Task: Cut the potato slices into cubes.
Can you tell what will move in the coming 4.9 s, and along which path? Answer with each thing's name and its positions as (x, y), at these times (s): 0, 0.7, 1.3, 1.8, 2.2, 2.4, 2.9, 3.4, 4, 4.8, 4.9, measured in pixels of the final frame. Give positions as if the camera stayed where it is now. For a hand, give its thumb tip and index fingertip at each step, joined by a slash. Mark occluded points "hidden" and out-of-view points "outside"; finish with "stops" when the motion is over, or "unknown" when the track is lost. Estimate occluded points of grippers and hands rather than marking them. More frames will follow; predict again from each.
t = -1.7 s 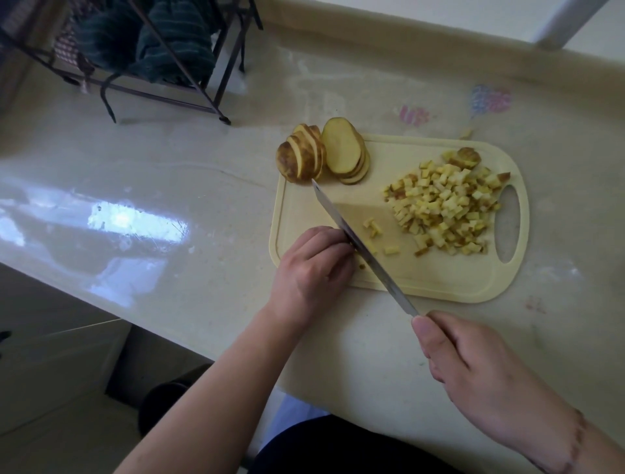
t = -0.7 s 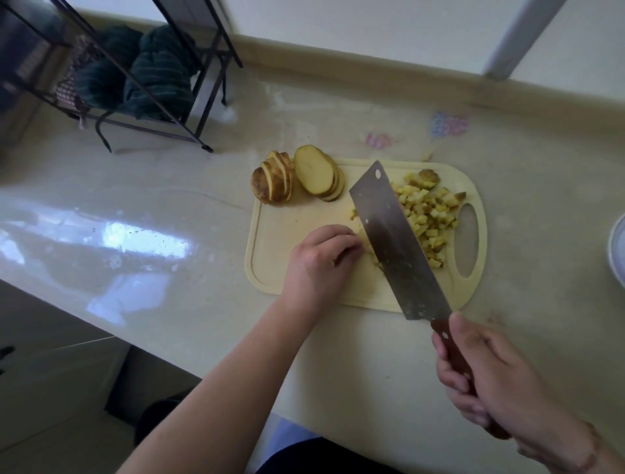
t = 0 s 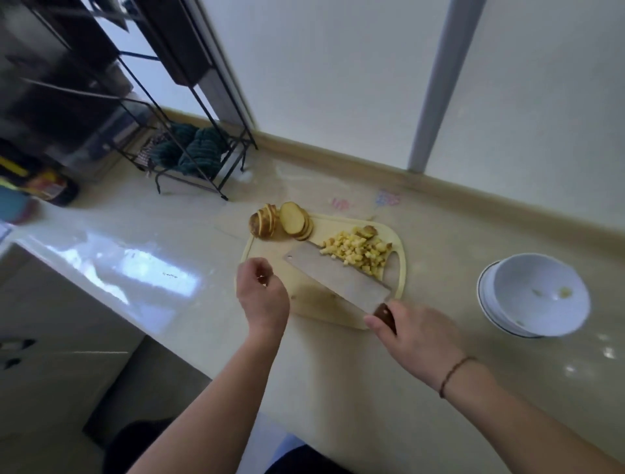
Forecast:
cleaver with wooden handle: (349, 284) (348, 290) (344, 290) (324, 290) (331, 290) (331, 290) (332, 292) (332, 291) (340, 297) (307, 309) (324, 304)
stack of potato slices: (292, 218) (292, 218) (292, 218) (302, 225) (301, 227) (296, 229) (307, 222) hidden hidden (257, 273) (261, 277)
left hand: (267, 283)/(274, 268) (330, 275)/(331, 264) (340, 291)/(347, 258) (302, 235)/(314, 211) (298, 236)/(307, 219) (293, 226)/(299, 225) (309, 215)/(320, 218) (316, 243)/(341, 261) (309, 235)/(335, 244) (252, 268)/(252, 254) (261, 277)/(258, 258)
right hand: (367, 315)/(385, 320) (345, 309)/(372, 307) (332, 317)/(365, 313) (336, 337)/(368, 322) (343, 329)/(370, 318) (342, 329)/(370, 318) (342, 330)/(369, 320) (351, 340)/(375, 322) (356, 342)/(382, 330) (328, 319)/(329, 354) (346, 312)/(347, 348)

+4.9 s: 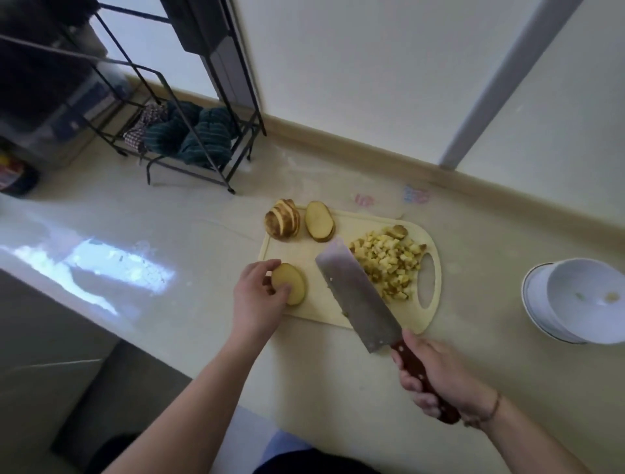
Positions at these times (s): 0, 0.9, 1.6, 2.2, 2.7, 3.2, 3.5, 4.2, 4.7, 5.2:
cleaver with wooden handle: (369, 315) (410, 283) (375, 306) (359, 303) (352, 302) (359, 304) (354, 295) (356, 306) (345, 291) (344, 302)
stack of potato slices: (288, 284) (315, 297) (320, 293) (322, 289) (323, 285) (323, 290) (326, 293) (323, 293) stops
left hand: (285, 283)/(281, 262) (370, 260)/(340, 248) (331, 315)/(316, 281) (334, 307)/(329, 298) (331, 309)/(328, 291) (331, 307)/(330, 290) (331, 306)/(327, 292) (331, 303)/(324, 291) (330, 305)/(325, 293) (328, 304)/(322, 296)
right hand: (400, 325)/(399, 363) (438, 309)/(424, 348) (403, 329)/(403, 364) (389, 334)/(397, 365) (380, 322)/(393, 353) (391, 327)/(406, 357) (386, 316)/(406, 352) (391, 333)/(412, 367) (377, 310)/(393, 348) (376, 326)/(398, 362)

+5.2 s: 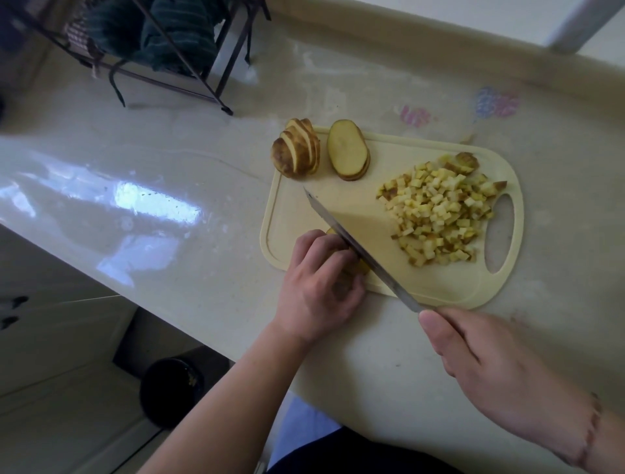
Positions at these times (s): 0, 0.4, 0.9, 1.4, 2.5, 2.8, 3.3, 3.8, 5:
cleaver with wooden handle: (380, 272) (368, 259) (373, 262) (365, 260) (371, 265) (368, 279) (359, 261) (356, 275) (358, 292)
left hand: (356, 266)/(349, 254) (355, 266)/(349, 252) (352, 269)/(347, 255) (352, 268)/(343, 257) (349, 269)/(339, 262) (344, 271)/(339, 263) (344, 269)/(339, 263) (338, 273)/(338, 270) (335, 266)/(328, 258)
right hand: (428, 315)/(453, 355) (413, 300)/(433, 341) (419, 297)/(438, 337) (411, 298)/(435, 337) (415, 304)/(443, 339) (417, 321)/(448, 353) (403, 287)/(430, 328) (404, 313)/(438, 344) (380, 324)/(403, 326)

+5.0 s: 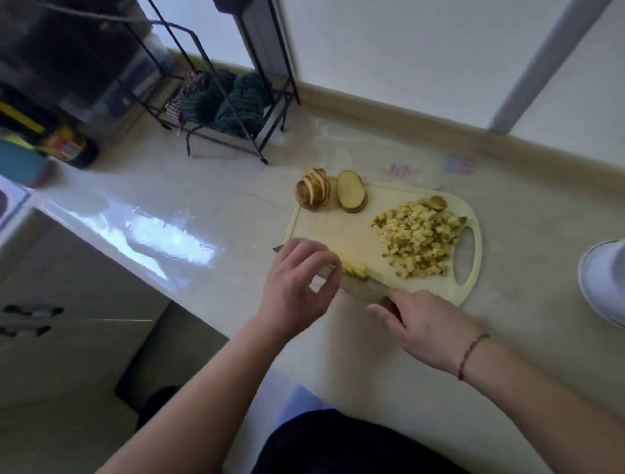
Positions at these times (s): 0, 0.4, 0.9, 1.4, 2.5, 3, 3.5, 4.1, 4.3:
cleaver with wooden handle: (354, 285) (359, 296) (407, 346) (416, 285) (372, 275) (374, 274) (376, 275) (380, 272) (381, 271)
stack of potato slices: (350, 268) (356, 271) (352, 271) (349, 259) (350, 261) (346, 259) (350, 258) (348, 256) (348, 251)
left hand: (338, 265)/(334, 260) (351, 273)/(358, 258) (343, 282)/(355, 259) (350, 268)/(347, 250) (355, 267)/(354, 247) (347, 271)/(350, 260) (347, 265)/(353, 258) (346, 260)/(347, 254) (344, 250)/(344, 246)
right hand: (369, 304)/(389, 317) (368, 315)/(394, 319) (452, 413)/(476, 405) (435, 326)/(455, 369) (389, 309)/(394, 346) (389, 310)/(394, 346) (394, 307)/(399, 343) (400, 303)/(405, 338) (401, 303)/(405, 337)

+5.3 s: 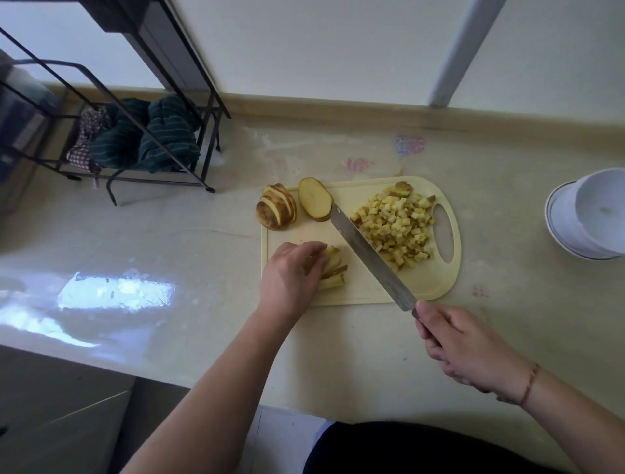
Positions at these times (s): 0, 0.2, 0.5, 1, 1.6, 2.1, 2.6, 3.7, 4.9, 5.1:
cleaver with wooden handle: (384, 273) (382, 275) (381, 276) (377, 275) (373, 278) (395, 275) (397, 273) (398, 269) (392, 279) (399, 288)
stack of potato slices: (328, 268) (329, 268) (326, 268) (327, 266) (327, 263) (348, 262) (351, 262) (350, 264) (350, 273) (350, 274)
left hand: (321, 257)/(321, 244) (324, 253)/(323, 248) (333, 284)/(329, 262) (334, 264)/(327, 255) (336, 277)/(317, 246) (362, 272)/(336, 247) (358, 271)/(347, 256) (354, 266)/(347, 263) stops
right hand: (417, 301)/(426, 335) (415, 305)/(425, 338) (412, 307)/(422, 339) (408, 303)/(421, 337) (402, 310)/(418, 344) (428, 303)/(443, 335) (441, 304)/(448, 331) (441, 294)/(447, 318) (435, 306)/(445, 331) (448, 317)/(453, 339)

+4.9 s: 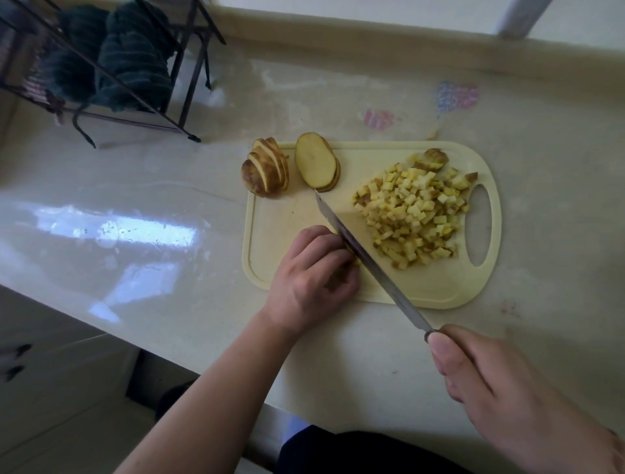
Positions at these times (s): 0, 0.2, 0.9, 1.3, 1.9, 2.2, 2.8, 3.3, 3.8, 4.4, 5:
cleaver with wooden handle: (390, 285) (397, 299) (385, 283) (381, 294) (374, 285) (371, 297) (375, 280) (361, 297) (359, 282) (334, 278) (333, 290)
stack of potato slices: (346, 261) (346, 262) (345, 257) (345, 261) (340, 258) (339, 260) (334, 258) (336, 262) (331, 261) (329, 270) (320, 269)
left hand: (349, 255)/(343, 251) (350, 253)/(343, 247) (345, 257)/(337, 256) (344, 257)/(338, 254) (340, 265)/(333, 263) (339, 264)/(336, 262) (335, 268)/(329, 266) (333, 269)/(329, 266) (328, 269)/(323, 270) (321, 267)/(322, 267) (316, 272)/(312, 273)
right hand: (437, 341)/(448, 364) (451, 361)/(456, 378) (431, 337)/(448, 361) (428, 351)/(439, 375) (418, 342)/(432, 361) (416, 354)/(427, 376) (415, 332)/(431, 357) (401, 349)/(420, 376) (398, 333)/(419, 360) (374, 324)/(400, 360) (378, 343)/(409, 371)

